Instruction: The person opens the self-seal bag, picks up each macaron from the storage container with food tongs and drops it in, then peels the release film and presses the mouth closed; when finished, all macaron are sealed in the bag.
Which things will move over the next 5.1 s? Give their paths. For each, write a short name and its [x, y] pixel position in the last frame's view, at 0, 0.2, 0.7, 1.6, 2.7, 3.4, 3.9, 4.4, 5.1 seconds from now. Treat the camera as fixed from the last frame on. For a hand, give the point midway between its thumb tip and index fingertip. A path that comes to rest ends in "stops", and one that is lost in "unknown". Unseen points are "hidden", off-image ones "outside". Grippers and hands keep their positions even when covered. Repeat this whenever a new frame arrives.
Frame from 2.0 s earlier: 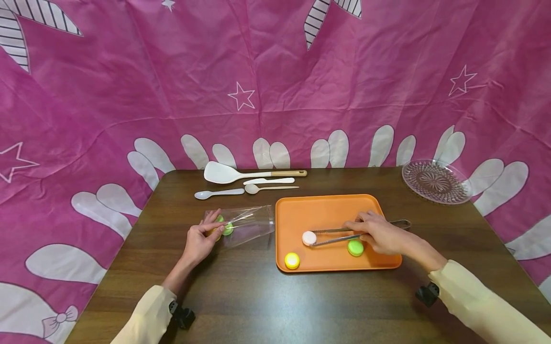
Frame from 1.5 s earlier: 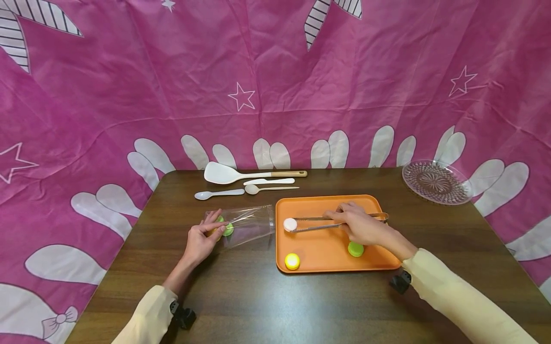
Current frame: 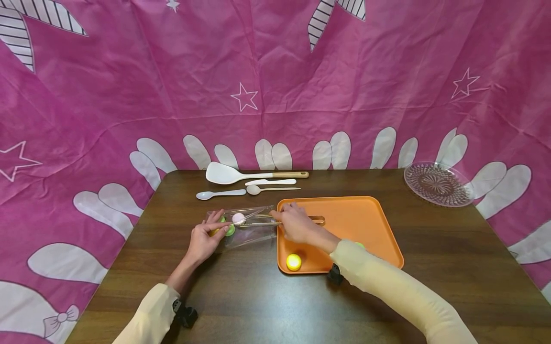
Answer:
metal food tongs: [280, 220] [276, 221] [273, 220] [315, 221] [349, 248] [346, 251] [346, 249] [342, 240] [317, 215]
yellow macaron: [294, 262] [294, 262] [294, 262] [294, 262] [294, 262] [294, 262] [295, 259] [293, 247] [271, 217]
right hand: [272, 221] [270, 222] [267, 222] [308, 222] [345, 250] [338, 253] [337, 251] [335, 242] [311, 216]

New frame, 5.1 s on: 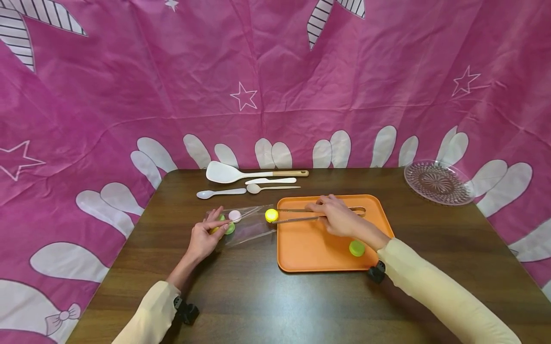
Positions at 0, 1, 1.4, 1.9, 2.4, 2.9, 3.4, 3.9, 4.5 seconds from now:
metal food tongs: [317, 214] [276, 223] [272, 226] [266, 228] [271, 228] [293, 222] [330, 220] [363, 226] [396, 235]
yellow macaron: [271, 216] [235, 235] [229, 239] [225, 241] stops
right hand: [311, 215] [272, 224] [266, 228] [262, 229] [266, 228] [285, 223] [322, 221] [356, 226] [384, 234]

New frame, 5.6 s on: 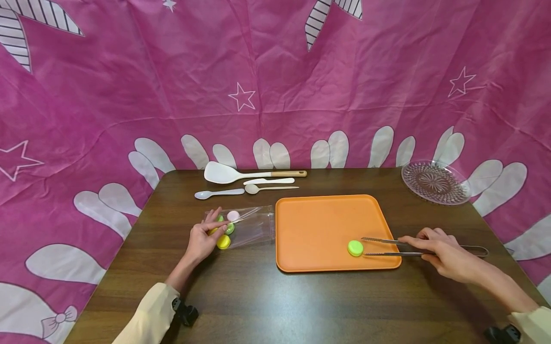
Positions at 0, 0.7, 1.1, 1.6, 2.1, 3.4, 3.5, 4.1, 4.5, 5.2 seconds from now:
metal food tongs: [422, 248] [413, 249] [409, 247] [386, 234] [349, 220] [285, 220] [283, 221] [277, 223] [277, 223] [311, 218]
green macaron: [356, 247] [355, 247] [352, 245] [332, 233] [302, 222] [244, 229] [242, 231] [235, 236] stops
right hand: [409, 249] [399, 249] [397, 246] [374, 234] [341, 220] [279, 221] [277, 221] [269, 226] [270, 225] [304, 217]

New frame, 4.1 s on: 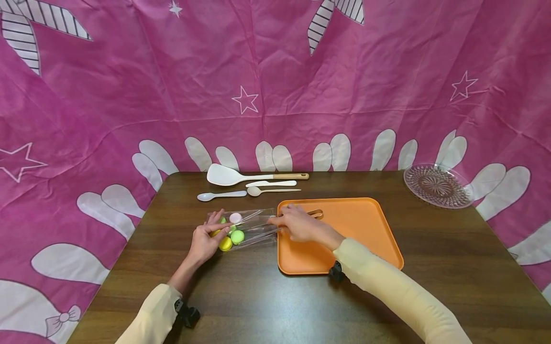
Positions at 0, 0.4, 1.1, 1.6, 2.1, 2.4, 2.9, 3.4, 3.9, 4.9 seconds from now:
metal food tongs: [279, 225] [279, 224] [313, 220] [366, 216] [414, 228] [434, 239] [441, 246] [441, 252] stops
right hand: [272, 227] [272, 227] [306, 219] [357, 218] [411, 228] [428, 235] [435, 241] [431, 242] [427, 238] [248, 254]

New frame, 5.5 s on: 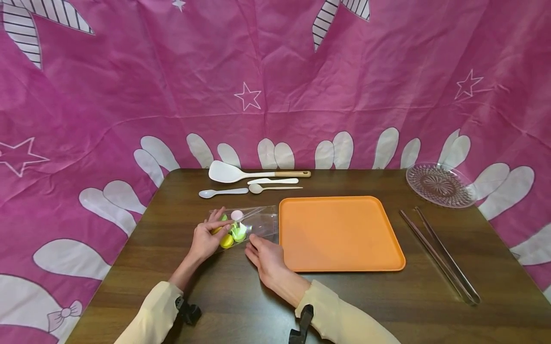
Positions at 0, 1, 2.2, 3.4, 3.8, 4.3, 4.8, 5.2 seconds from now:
clear self-seal bag: [247, 226] [246, 227] [252, 226] [244, 227] [254, 228] [287, 225] [314, 242] [322, 257]
pink macaron: [237, 215] [237, 215] [237, 215] [238, 214] [238, 223] [267, 236] [295, 266] [301, 277]
yellow macaron: [226, 242] [226, 242] [226, 242] [236, 243] [260, 247] [308, 234] [340, 263] [346, 276]
green macaron: [239, 234] [239, 234] [239, 234] [244, 231] [258, 233] [295, 231] [325, 262] [331, 277]
left hand: [228, 225] [225, 217] [263, 210] [248, 195] [234, 196] [249, 203] [276, 230] [288, 249]
right hand: [248, 238] [251, 237] [251, 239] [253, 234] [269, 228] [310, 207] [343, 227] [355, 248]

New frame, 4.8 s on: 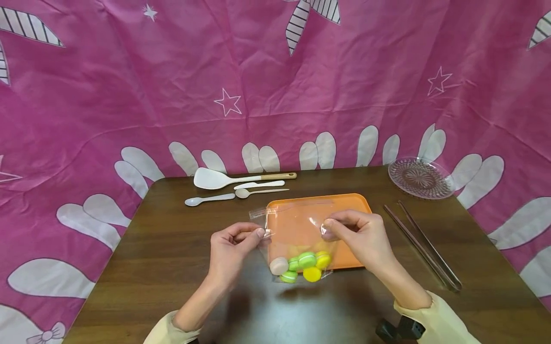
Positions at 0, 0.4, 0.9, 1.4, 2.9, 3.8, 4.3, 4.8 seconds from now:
clear self-seal bag: [297, 241] [305, 255] [309, 269] [306, 267] [301, 280] [304, 272] stops
pink macaron: [279, 266] [286, 277] [291, 288] [289, 289] [286, 292] [281, 289] stops
yellow macaron: [322, 260] [329, 272] [332, 283] [326, 277] hidden [321, 281] [317, 278] [317, 278]
green macaron: [307, 260] [314, 274] [319, 284] [314, 279] [310, 284] [309, 284] [305, 282] [305, 281]
thin release film strip: hidden hidden hidden hidden hidden [329, 236] [374, 221] [409, 244]
left hand: [259, 231] [272, 249] [277, 255] [280, 254] [295, 266] [280, 254] [273, 252] [276, 251]
right hand: [323, 224] [337, 244] [344, 253] [338, 238] [296, 252] [349, 210] [407, 198] [424, 211]

